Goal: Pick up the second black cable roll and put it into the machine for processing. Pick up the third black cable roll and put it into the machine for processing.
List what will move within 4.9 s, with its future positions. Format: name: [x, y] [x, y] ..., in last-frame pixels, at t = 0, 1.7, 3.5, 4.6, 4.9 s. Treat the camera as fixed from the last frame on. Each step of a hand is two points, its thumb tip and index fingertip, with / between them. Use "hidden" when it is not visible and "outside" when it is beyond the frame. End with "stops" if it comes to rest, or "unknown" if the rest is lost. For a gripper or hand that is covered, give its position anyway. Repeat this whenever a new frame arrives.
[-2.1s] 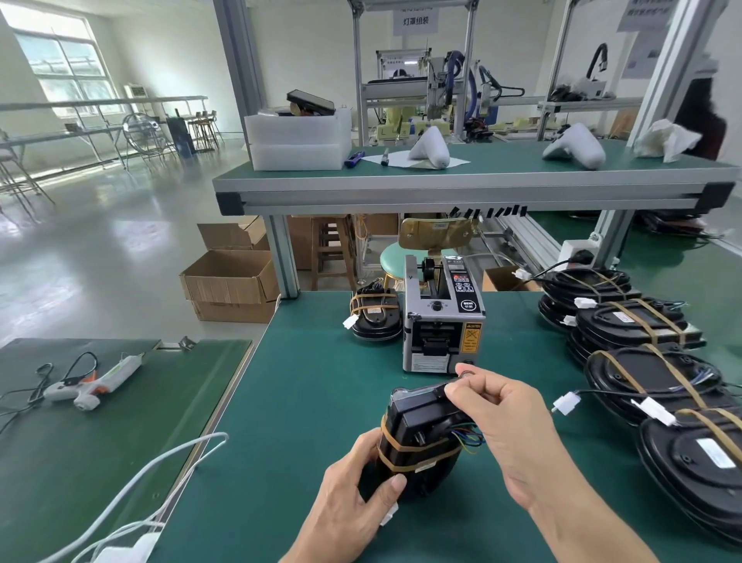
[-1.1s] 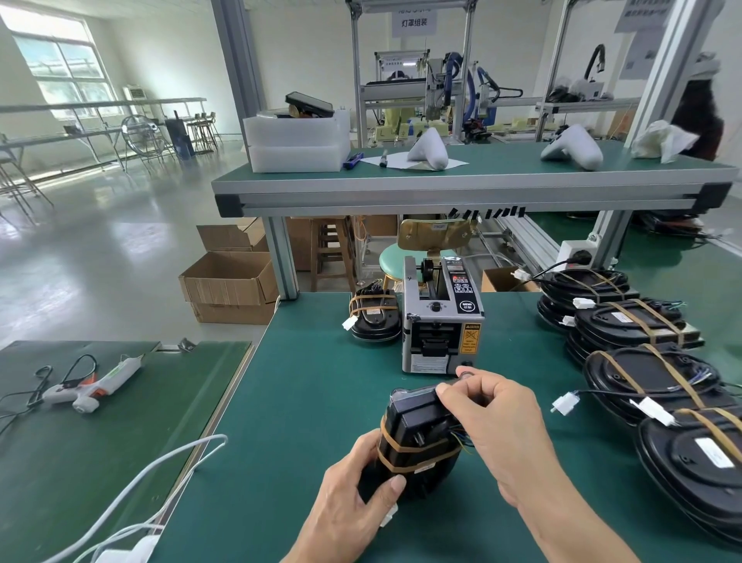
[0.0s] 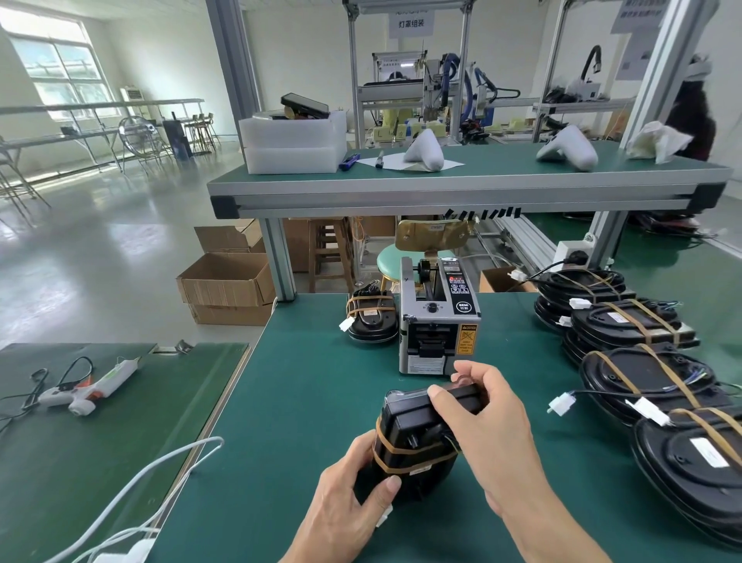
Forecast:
black cable roll with tan bands: [417, 441] hidden [317, 318] stops

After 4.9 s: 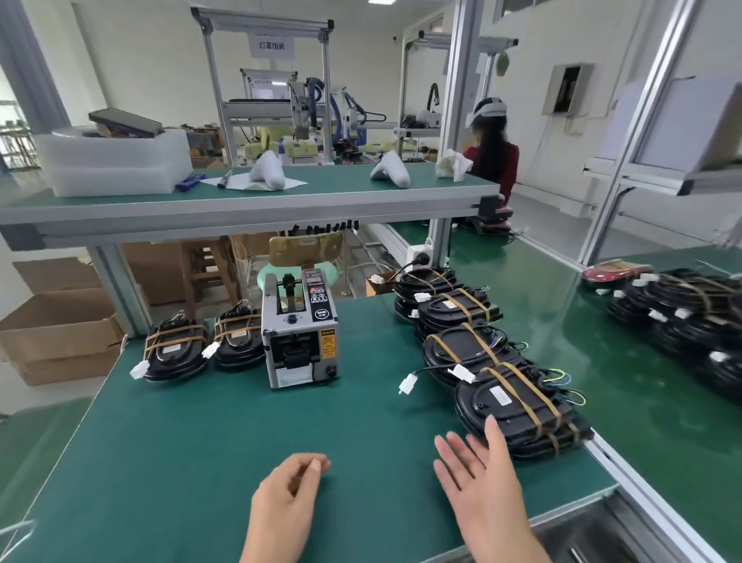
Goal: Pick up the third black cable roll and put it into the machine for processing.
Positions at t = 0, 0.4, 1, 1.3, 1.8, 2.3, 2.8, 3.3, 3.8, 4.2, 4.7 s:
black cable roll with tan bands: [517, 402] [517, 402] [374, 352] [305, 409] [300, 430] [299, 438] [298, 438] [290, 443] [289, 444] [288, 444] [287, 450]
left hand: [319, 465]/[330, 464] [281, 470]/[294, 461] [259, 446]/[272, 436] [230, 434]/[235, 405] [236, 441]/[248, 421] [250, 455]/[256, 433] [259, 461]/[261, 435] [259, 461]/[264, 436] [261, 460]/[264, 436] [261, 460]/[264, 436] [258, 459]/[261, 450]
right hand: [484, 418]/[458, 435] [495, 405]/[472, 415] [374, 399]/[375, 390] [333, 419]/[332, 407] [329, 429]/[329, 407] [329, 445]/[320, 400] [306, 349]/[297, 347] [305, 359]/[303, 353] [301, 350]/[310, 352] [299, 348]/[309, 352] [270, 418]/[269, 423]

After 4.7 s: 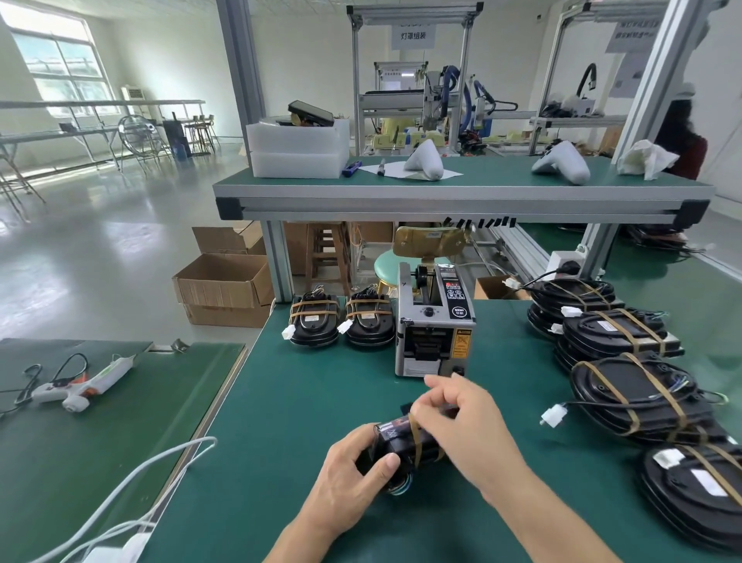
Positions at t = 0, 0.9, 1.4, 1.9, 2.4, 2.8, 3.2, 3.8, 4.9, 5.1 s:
small piece of black tape: hidden hidden hidden hidden hidden hidden hidden hidden [431, 355] [468, 390]
right hand: [415, 408]/[414, 413] [401, 426]/[404, 442] [395, 427]/[403, 446] [386, 423]/[399, 442] [398, 420]/[409, 430] [384, 430]/[417, 417] [416, 380]/[421, 381] [431, 353]/[435, 345] [433, 351]/[434, 359] [471, 386]/[470, 395]

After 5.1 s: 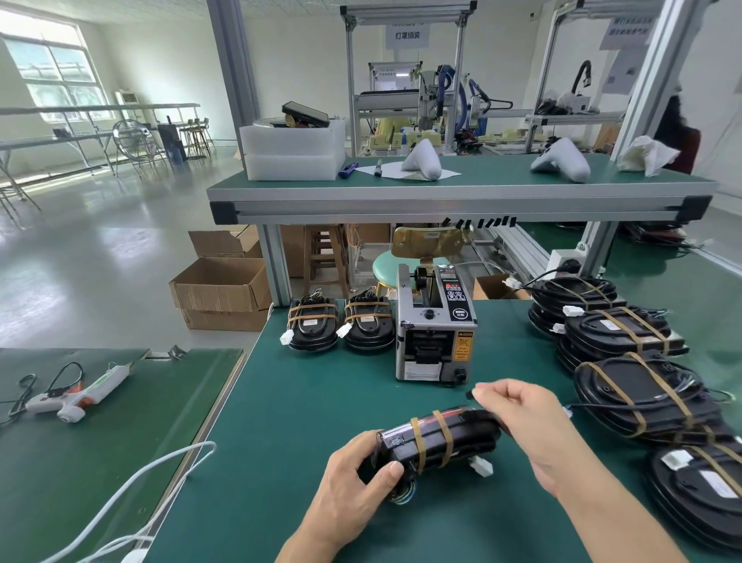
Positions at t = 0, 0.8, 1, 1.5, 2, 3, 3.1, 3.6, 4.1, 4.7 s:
black cable roll with tan bands: [434, 441] [433, 441] [434, 440] [433, 440] [432, 441] [431, 436] [430, 434] [412, 438] stops
left hand: [400, 452]/[401, 435] [399, 452]/[399, 435] [399, 452]/[399, 434] [400, 452]/[399, 434] [400, 452]/[401, 434] [400, 451]/[400, 421] [405, 452]/[402, 419] [405, 454]/[396, 436] [408, 457]/[399, 429] [414, 469]/[392, 436]
right hand: [474, 390]/[473, 399] [471, 412]/[471, 420] [469, 412]/[467, 410] [465, 412]/[468, 417] [464, 414]/[475, 422] [463, 398]/[466, 395] [463, 394]/[469, 387] [379, 438]/[407, 386] [425, 348]/[422, 343] [440, 354]/[433, 347]

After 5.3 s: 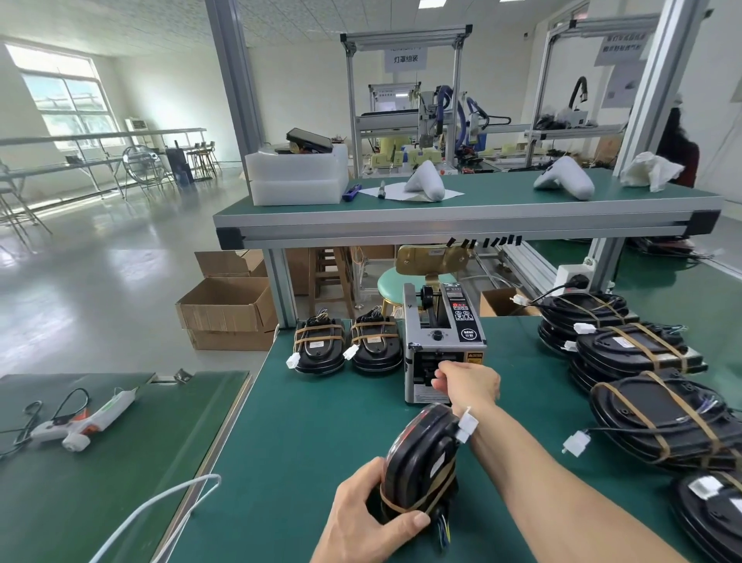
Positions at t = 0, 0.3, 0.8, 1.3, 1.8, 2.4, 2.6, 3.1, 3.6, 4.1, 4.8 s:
small piece of black tape: hidden hidden [453, 396] [435, 413] [433, 414] hidden hidden hidden hidden hidden hidden
left hand: [428, 498]/[407, 454] [426, 497]/[406, 454] [428, 502]/[405, 468] [427, 500]/[404, 468] [427, 501]/[402, 473] [426, 502]/[403, 471] [428, 500]/[403, 471] [428, 502]/[405, 465] [428, 503]/[405, 468] [428, 503]/[406, 471] [430, 505]/[409, 466]
right hand: [445, 370]/[444, 367] [444, 366]/[444, 366] [457, 393]/[456, 394] [436, 414]/[439, 422] [433, 417]/[436, 427] [434, 417]/[438, 429] [433, 418]/[437, 429] [431, 420]/[435, 422] [432, 423]/[436, 420] [442, 422]/[440, 411] [440, 418]/[434, 405]

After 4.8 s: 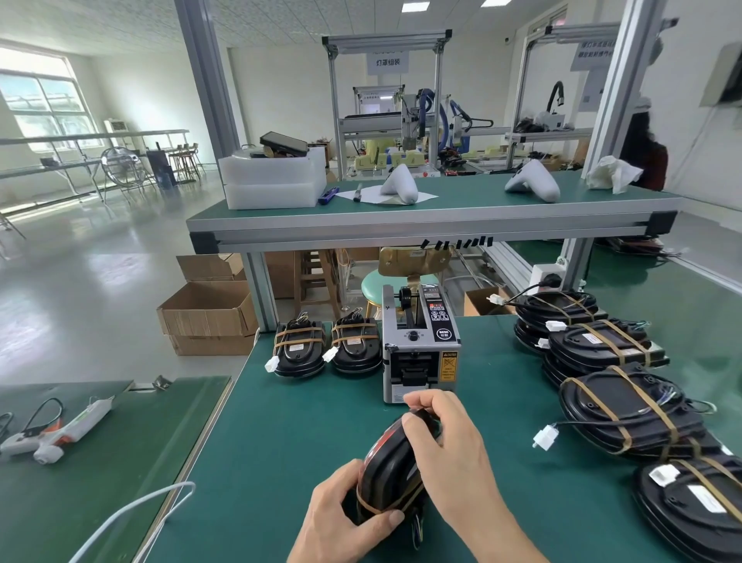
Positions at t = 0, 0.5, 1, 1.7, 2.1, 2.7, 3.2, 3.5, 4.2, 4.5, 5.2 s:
black cable roll with tan bands: [398, 469] [394, 466] [390, 464] [422, 461] [424, 468] [417, 473] [416, 473] [413, 470] [420, 467] [413, 471] [412, 473]
small piece of black tape: hidden hidden hidden hidden hidden hidden hidden hidden [407, 379] [417, 426] hidden
left hand: [403, 502]/[384, 465] [396, 507]/[385, 465] [394, 495]/[384, 458] [391, 485]/[383, 447] [394, 498]/[385, 450] stops
right hand: [411, 417]/[405, 405] [421, 412]/[407, 407] [404, 407]/[390, 408] [368, 471]/[381, 429] [433, 366]/[421, 372] [420, 378]/[420, 365] [415, 376]/[421, 369] [413, 371]/[425, 370] [414, 380]/[411, 385] [415, 425]/[418, 428] [416, 446]/[421, 467]

